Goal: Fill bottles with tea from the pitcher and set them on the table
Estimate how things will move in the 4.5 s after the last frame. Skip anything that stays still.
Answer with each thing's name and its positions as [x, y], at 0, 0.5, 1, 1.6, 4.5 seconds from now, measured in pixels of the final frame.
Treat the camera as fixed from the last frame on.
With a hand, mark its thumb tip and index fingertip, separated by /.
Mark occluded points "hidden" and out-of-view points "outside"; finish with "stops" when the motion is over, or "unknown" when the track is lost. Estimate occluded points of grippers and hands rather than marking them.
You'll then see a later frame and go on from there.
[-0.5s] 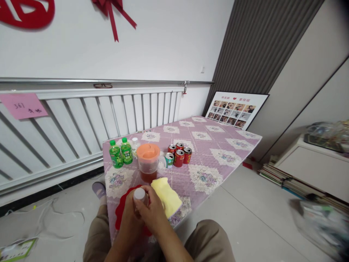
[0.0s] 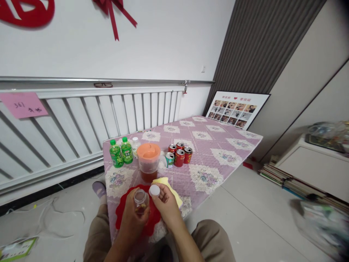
small clear plastic bottle: [141, 202] [140, 203] [140, 203] [140, 202] [137, 196]
white bottle cap: [155, 191] [174, 188] [178, 192] [182, 196] hidden
left hand: [146, 206]/[138, 190] [145, 205]/[138, 189] [146, 206]/[138, 189] [146, 206]/[138, 189] [140, 201]/[135, 185]
right hand: [151, 194]/[153, 186] [175, 194]/[173, 182] [168, 196]/[160, 187] [182, 198]/[179, 191] unknown

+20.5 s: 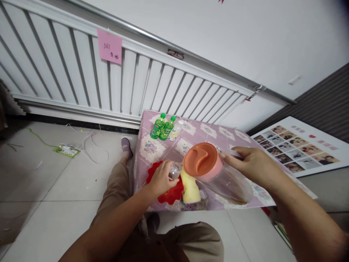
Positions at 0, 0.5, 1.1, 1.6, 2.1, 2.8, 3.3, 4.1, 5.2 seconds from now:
clear pitcher with orange lid: [216, 173] [217, 174] [216, 174] [216, 174] [217, 174] [215, 174] [208, 175] [205, 148] [190, 148]
right hand: [216, 153]/[237, 165] [217, 154]/[235, 165] [215, 154]/[235, 166] [216, 154]/[232, 166] [216, 153]/[232, 165] [215, 154]/[232, 166] [219, 161]/[224, 168] [225, 151]/[220, 158] [219, 186]/[219, 183]

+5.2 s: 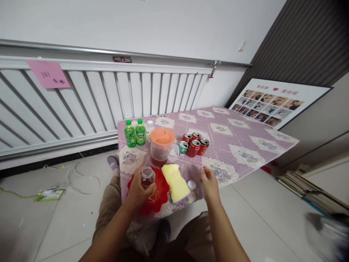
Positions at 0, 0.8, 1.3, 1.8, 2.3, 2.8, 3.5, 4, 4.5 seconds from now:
white bottle cap: [191, 185] [193, 184] [166, 175] [151, 171] [143, 167] [142, 171] [144, 170] [142, 170] [142, 166]
right hand: [200, 169]/[202, 166] [191, 186]/[192, 179] [166, 179]/[167, 166] [154, 174]/[154, 164] [150, 170]/[142, 161] [150, 173]/[138, 166] [145, 172]/[144, 162] [147, 172]/[141, 165] [150, 170]/[140, 163]

